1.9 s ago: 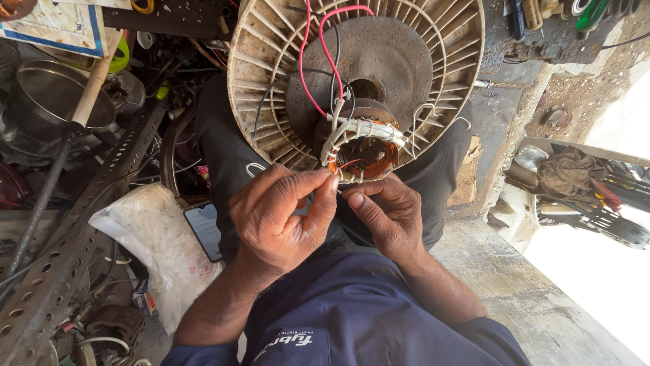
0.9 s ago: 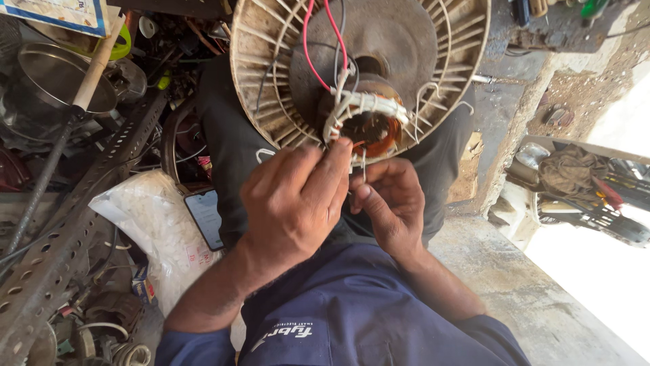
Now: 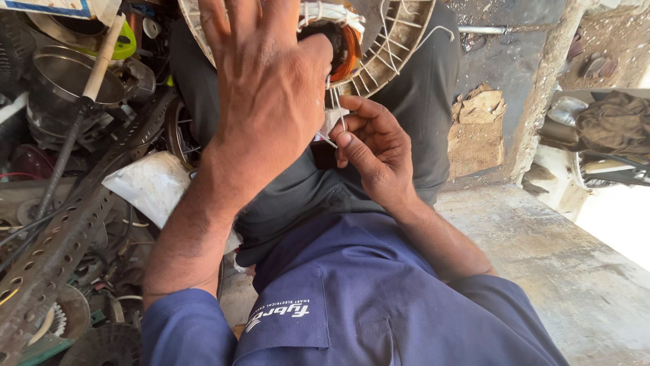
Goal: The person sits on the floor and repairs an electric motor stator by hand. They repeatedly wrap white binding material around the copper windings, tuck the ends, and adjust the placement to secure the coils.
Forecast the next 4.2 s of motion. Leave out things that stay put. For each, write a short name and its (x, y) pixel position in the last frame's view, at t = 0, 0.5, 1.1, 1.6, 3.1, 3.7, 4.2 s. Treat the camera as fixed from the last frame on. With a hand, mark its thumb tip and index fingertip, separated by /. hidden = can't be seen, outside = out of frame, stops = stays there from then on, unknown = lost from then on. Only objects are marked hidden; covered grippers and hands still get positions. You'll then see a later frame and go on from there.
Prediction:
copper-wound motor stator: (333, 43) (342, 41) (324, 46) (324, 46) (315, 45) (316, 39) (322, 38)
white binding string: (338, 112) (338, 114) (331, 105) (333, 111) (319, 55) (322, 80) (356, 79)
left hand: (318, 56)/(301, 74) (332, 47)/(317, 65) (329, 142)/(333, 123) (328, 166)/(340, 156) (339, 81)/(329, 58) (333, 73)/(342, 62) (333, 76)/(340, 68)
right hand: (343, 136)/(345, 99) (343, 138)/(336, 133) (354, 101)/(374, 85) (468, 138)/(488, 118) (346, 51)/(348, 40) (342, 40)/(336, 14) (360, 91)/(372, 77)

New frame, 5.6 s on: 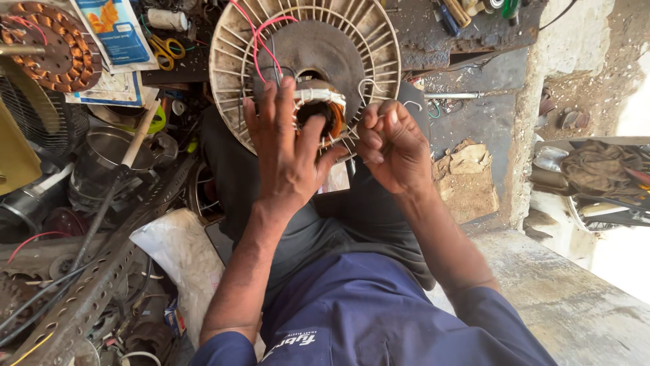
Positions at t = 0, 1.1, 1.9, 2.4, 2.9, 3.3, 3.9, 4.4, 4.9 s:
white binding string: (350, 137) (328, 145) (325, 141) (311, 159) (326, 157) (321, 162) (277, 204) (318, 166) (296, 183)
thin copper wire needle: hidden hidden hidden hidden hidden hidden hidden (302, 183) (296, 148)
left hand: (341, 143)/(320, 124) (322, 152)/(312, 128) (324, 149)/(312, 135) (269, 150)/(242, 126) (301, 231)/(305, 218) (308, 185)/(323, 178) (183, 175)/(193, 162) (292, 187)/(289, 170) (262, 146)/(257, 140)
right hand: (396, 113)/(388, 119) (328, 154)/(328, 125) (330, 139)/(320, 120) (345, 154)/(351, 123) (355, 156)/(339, 142) (337, 167)/(318, 157) (338, 171)/(333, 150) (315, 188)/(318, 181) (323, 174)/(327, 178)

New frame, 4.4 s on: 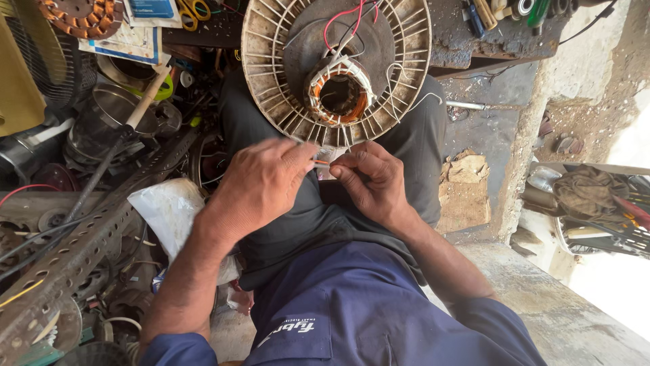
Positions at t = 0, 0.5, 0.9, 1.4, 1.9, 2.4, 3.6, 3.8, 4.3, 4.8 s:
white binding string: (340, 147) (316, 162) (342, 138) (339, 137) (339, 141) (336, 145) (333, 142) (342, 137) (352, 102) (330, 89)
thin copper wire needle: (321, 163) (325, 131) (329, 101) hidden hidden hidden (409, 153) (408, 154) (405, 158) (401, 162)
left hand: (313, 164)/(311, 148) (290, 118)/(286, 109) (312, 99)/(304, 89) (320, 99)/(309, 97) (323, 103)/(310, 107) (311, 121)/(315, 97) (333, 188)/(340, 184) (345, 193)/(351, 186) (336, 125)/(332, 118) (345, 127)/(350, 118)
right hand: (332, 170)/(336, 164) (342, 158)/(345, 163) (334, 162)/(334, 165) (329, 164)/(329, 167) (329, 168)/(328, 168) (330, 183)/(325, 182) (425, 163)/(432, 156) (381, 167)/(394, 139) (352, 121)/(352, 105) (345, 96)/(355, 99)

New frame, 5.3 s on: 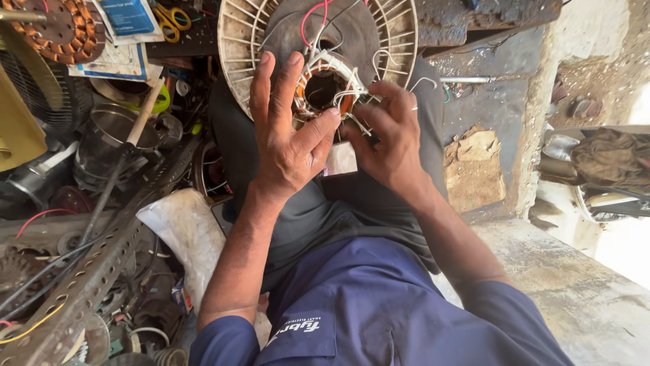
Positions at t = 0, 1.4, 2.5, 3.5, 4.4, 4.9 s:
copper-wound motor stator: (325, 89) (332, 89) (332, 90) (336, 96) (334, 105) (333, 107)
white binding string: (350, 107) (355, 117) (356, 113) (363, 114) (363, 120) (419, 131)
left hand: (336, 120)/(336, 117) (345, 123)/(341, 111) (343, 115)/(332, 105) (325, 121)/(327, 113) (344, 134)/(331, 125) (334, 149)/(300, 109)
right hand: (347, 134)/(359, 112) (404, 89)/(393, 103) (362, 112)/(359, 121) (354, 120)/(351, 139) (352, 125)/(362, 125) (352, 124)/(356, 100)

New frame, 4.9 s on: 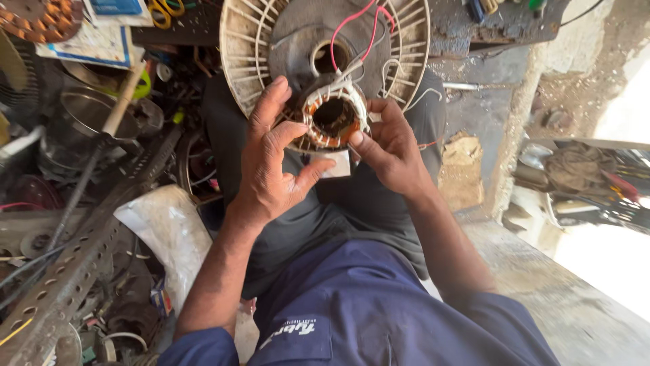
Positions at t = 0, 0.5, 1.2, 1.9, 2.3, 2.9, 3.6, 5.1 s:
copper-wound motor stator: (334, 116) (330, 117) (330, 100) (337, 92) (337, 95) (334, 102) stops
white binding string: (418, 148) (418, 148) (418, 148) (418, 148) (418, 148) (354, 143) (271, 187) (318, 168)
thin copper wire needle: (430, 144) (430, 144) (430, 144) (430, 144) (430, 144) (430, 144) hidden (315, 144)
left hand: (336, 164)/(305, 123) (320, 105)/(317, 79) (332, 127)/(325, 120) (307, 80)/(315, 72) (314, 84)/(323, 66) (361, 208)/(365, 169) (199, 187)/(196, 178) (296, 138)/(288, 131)
right hand: (355, 136)/(358, 110) (350, 124)/(357, 91) (353, 104)/(363, 79) (349, 100)/(358, 74) (343, 99)/(353, 73) (367, 137)/(358, 105) (358, 151)/(363, 125) (343, 157)/(342, 162)

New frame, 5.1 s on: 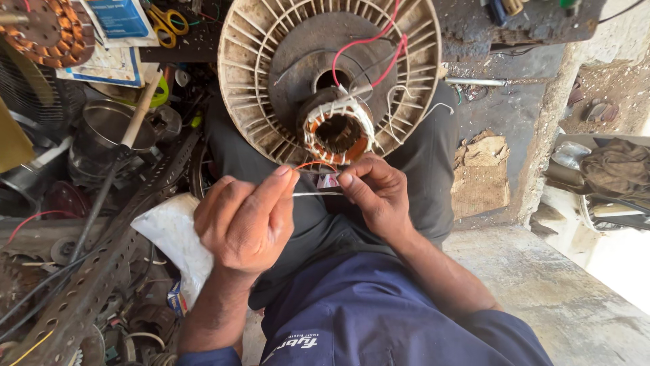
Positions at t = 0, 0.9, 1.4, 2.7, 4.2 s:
white binding string: (317, 193) (344, 161) (343, 161) (344, 170) (359, 175)
thin copper wire needle: (316, 164) (325, 143) (325, 141) (326, 154) (331, 159)
left hand: (292, 170)/(282, 167) (315, 156)/(304, 140) (311, 151)/(298, 140) (316, 157)/(305, 152) (313, 158)/(299, 148)
right hand: (345, 178)/(344, 182) (350, 182)/(345, 187) (349, 184)/(342, 188) (354, 187)/(344, 186) (360, 188)/(353, 187)

